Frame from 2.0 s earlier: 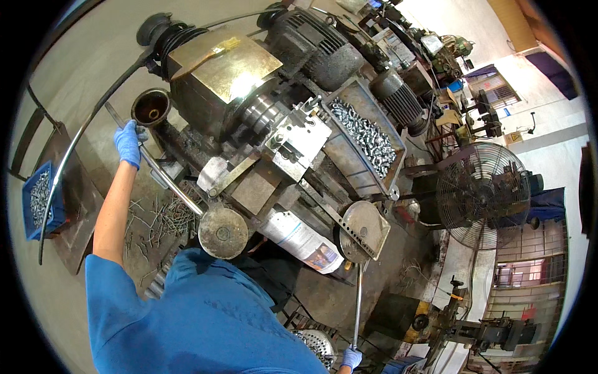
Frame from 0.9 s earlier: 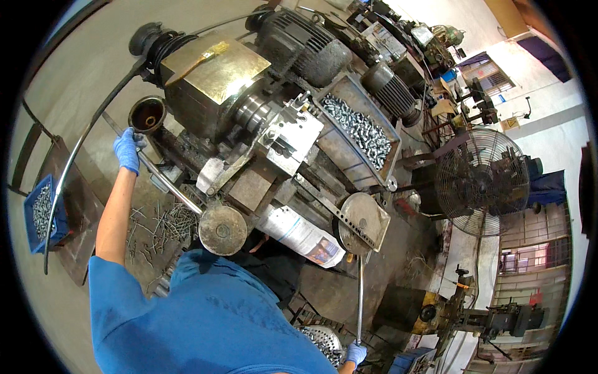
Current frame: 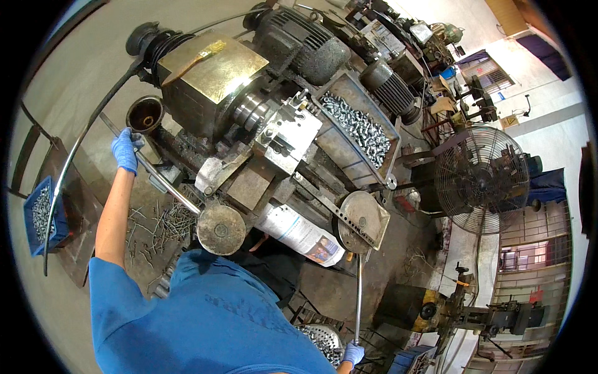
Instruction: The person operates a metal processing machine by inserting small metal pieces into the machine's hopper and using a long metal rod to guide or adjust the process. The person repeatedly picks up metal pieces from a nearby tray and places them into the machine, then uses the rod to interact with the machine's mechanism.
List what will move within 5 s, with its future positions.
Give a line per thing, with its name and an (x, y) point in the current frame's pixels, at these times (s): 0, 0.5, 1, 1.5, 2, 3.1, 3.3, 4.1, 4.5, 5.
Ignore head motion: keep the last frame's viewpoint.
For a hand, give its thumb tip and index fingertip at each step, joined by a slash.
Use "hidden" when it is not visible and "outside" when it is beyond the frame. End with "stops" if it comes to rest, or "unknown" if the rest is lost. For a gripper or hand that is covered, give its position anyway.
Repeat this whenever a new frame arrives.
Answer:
steel feed lever with perforated link: (359, 299) (358, 300) (357, 299) (356, 300) (356, 301) (395, 266) (396, 272) stops
long curved clamping lever: (81, 137) (81, 137) (81, 137) (81, 137) (81, 137) (81, 137) (81, 137) (81, 137) (78, 149) (82, 139)
sliding steel tool carriage: (289, 137) (288, 137) (288, 137) (288, 137) (289, 137) (295, 142) stops
small metal elbow fitting: hidden hidden hidden hidden hidden (267, 127) (267, 127) hidden hidden (278, 118)
left hand: (128, 128)/(133, 130) (128, 127)/(132, 130) (127, 128)/(132, 130) (128, 128)/(133, 129) (128, 128)/(133, 129) (133, 155)/(135, 156) (163, 172)/(156, 166) (120, 159)/(118, 152) (74, 153)/(70, 151) (79, 144)/(72, 154)
right hand: (355, 340)/(352, 350) (353, 341)/(351, 351) (352, 341)/(350, 352) (349, 342)/(349, 352) (349, 343)/(348, 353) (371, 261)/(389, 260) (358, 275)/(364, 276) (290, 124)/(305, 141) (279, 107)/(283, 125) (255, 123)/(270, 125)

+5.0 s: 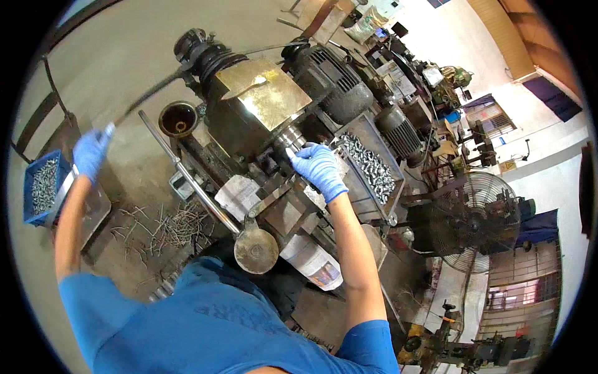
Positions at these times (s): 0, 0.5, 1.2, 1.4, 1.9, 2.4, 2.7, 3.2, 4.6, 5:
long curved clamping lever: (112, 127) (134, 141) (154, 115) (156, 118) (151, 98) (155, 111) (152, 116) (153, 130) (131, 149) (101, 111)
small metal elbow fitting: hidden hidden hidden hidden hidden hidden (311, 346) (360, 247) (299, 153) (301, 153)
left hand: (107, 131)/(96, 139) (134, 153)/(125, 150) (139, 134)/(127, 142) (139, 127)/(128, 137) (131, 106)/(131, 114) (138, 111)/(135, 119) (134, 109)/(129, 119) (140, 135)/(133, 135) (104, 190)/(98, 184) (74, 134)/(77, 120)
right hand: (289, 153)/(300, 157) (280, 154)/(296, 164) (356, 172)/(373, 164) (356, 226)/(370, 219) (327, 352)/(321, 359) (297, 351)/(299, 355) (314, 345)/(315, 349) (354, 258)/(355, 251) (291, 124)/(297, 144) (294, 128)/(300, 145)

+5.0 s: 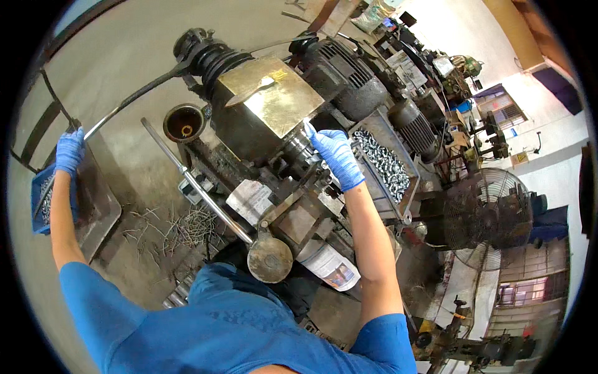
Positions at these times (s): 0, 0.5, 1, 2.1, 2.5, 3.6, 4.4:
steel feed lever with perforated link: (406, 303) (406, 303) (398, 292) (394, 290) (396, 291) (395, 294) (385, 299)
long curved clamping lever: (101, 123) (130, 149) stops
wooden-handled brush: (255, 89) (255, 89) (255, 89) (249, 97) (261, 96) (292, 151) (272, 111)
left hand: (78, 144)/(80, 130) (188, 187)/(183, 181) (177, 196)/(176, 188) (230, 109)/(230, 96) (257, 95)/(258, 85) (280, 170)/(289, 156) (153, 173)/(151, 177)
right hand: (306, 129)/(313, 146) (395, 238)/(394, 241) (396, 288)/(400, 288) (388, 289)/(398, 291) (389, 289)/(399, 291) (389, 290)/(398, 292) (380, 296)/(388, 301)

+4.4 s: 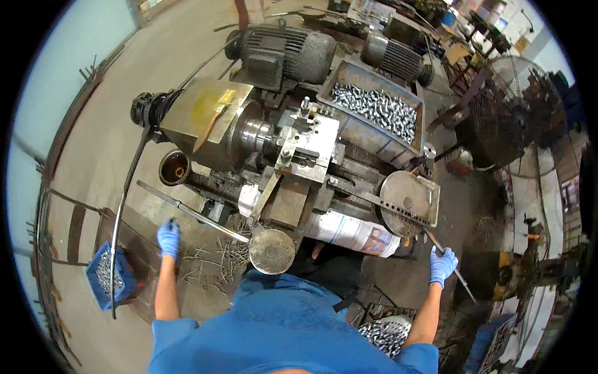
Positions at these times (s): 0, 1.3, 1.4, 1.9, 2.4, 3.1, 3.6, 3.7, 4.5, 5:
steel feed lever with perforated link: (442, 251) (433, 277) (433, 275) (432, 275) (432, 277) (430, 278) stops
left hand: (174, 218)/(175, 221) (166, 183)/(170, 185) stops
right hand: (435, 249)/(446, 251) (436, 313)/(438, 322) (435, 313)/(437, 322) (435, 313)/(436, 325) (433, 315)/(435, 325) (431, 316)/(433, 327) (430, 317)/(431, 328) (430, 318)/(431, 328) stops

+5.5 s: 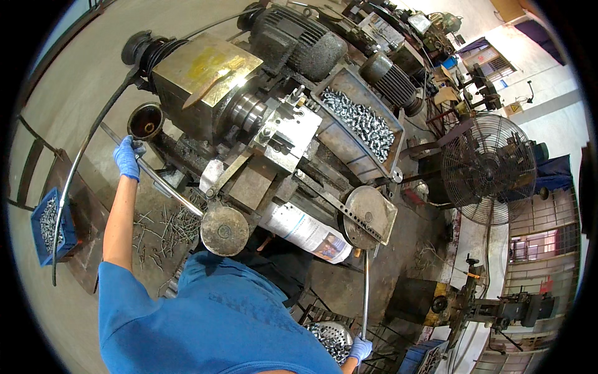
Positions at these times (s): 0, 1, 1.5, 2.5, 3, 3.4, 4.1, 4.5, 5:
steel feed lever with perforated link: (365, 295) (365, 294) (405, 260) stops
long curved clamping lever: (81, 151) (81, 151) (81, 151) (81, 151) (81, 151) (81, 151) (84, 163) (98, 161) (80, 166)
small metal elbow fitting: hidden hidden hidden (261, 118) (261, 118) (261, 118) (261, 116) (262, 117) (353, 111)
left hand: (129, 136)/(134, 137) (129, 136)/(133, 137) (134, 139)/(139, 140) (166, 184)/(163, 183) (159, 195)/(157, 195) (143, 194)/(144, 191) (93, 162)/(84, 168) (108, 166)/(97, 159) (155, 129)/(149, 106)
right hand: (360, 334)/(360, 344) (360, 309)/(371, 311) (403, 258)/(414, 258) (341, 225)/(333, 224) (310, 150)/(295, 154) (311, 160)/(293, 171) (238, 124)/(261, 128) (238, 125)/(260, 127) (334, 118)/(347, 116)

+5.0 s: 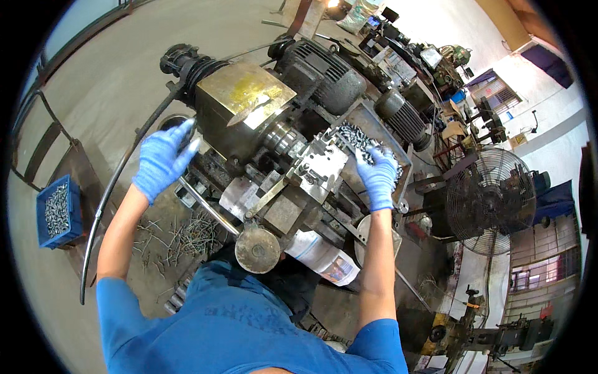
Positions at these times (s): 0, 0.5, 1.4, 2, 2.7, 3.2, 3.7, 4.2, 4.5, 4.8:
long curved clamping lever: (117, 173) (117, 173) (117, 173) (117, 173) (117, 173) (117, 173) (117, 173) (117, 173) (117, 173) (126, 158)
small metal elbow fitting: hidden hidden hidden hidden (322, 346) (317, 260) (312, 245) (294, 228) (294, 175) (294, 150)
left hand: (198, 144)/(193, 121) (239, 119)/(238, 107) (241, 124)/(240, 113) (204, 152)/(203, 143) (217, 172)/(215, 168) (314, 243)/(312, 254) (306, 238)/(309, 254) (293, 237)/(279, 228) (205, 169)/(201, 161) (118, 175)/(111, 176)
right hand: (357, 155)/(367, 154) (354, 232)/(361, 227) (367, 268)/(372, 265) (374, 340)/(372, 343) (323, 342)/(322, 350) (296, 289)/(314, 271) (291, 268)/(304, 251) (278, 257)/(292, 241) (276, 203)/(289, 190) (276, 163)/(292, 163)

